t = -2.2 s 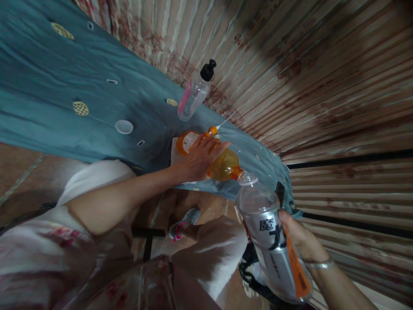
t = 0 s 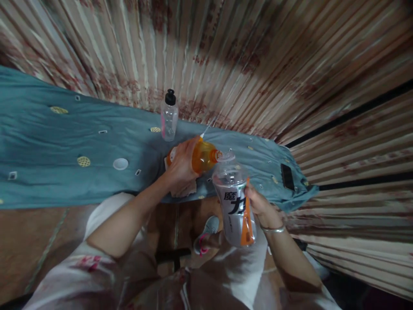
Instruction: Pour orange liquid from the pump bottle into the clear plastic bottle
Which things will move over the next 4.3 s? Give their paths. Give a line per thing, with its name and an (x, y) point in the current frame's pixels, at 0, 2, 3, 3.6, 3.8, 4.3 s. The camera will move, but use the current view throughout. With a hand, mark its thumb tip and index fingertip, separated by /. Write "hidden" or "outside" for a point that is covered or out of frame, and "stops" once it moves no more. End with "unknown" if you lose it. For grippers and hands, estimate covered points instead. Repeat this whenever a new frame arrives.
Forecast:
orange pump bottle: (194, 157) (179, 144) (177, 147) (176, 144) (175, 144) hidden
clear plastic bottle with silver and orange label: (234, 202) (228, 163) (222, 148) (224, 150) (225, 153) (224, 154)
left hand: (201, 170)/(200, 137) (189, 158)/(172, 121) (187, 160)/(173, 125) (185, 158)/(171, 126) (184, 155)/(168, 123) unknown
right hand: (244, 190)/(226, 186) (240, 153)/(228, 155) (218, 145)/(225, 139) (218, 154)/(226, 142) (219, 160)/(227, 145) (227, 175)/(230, 174)

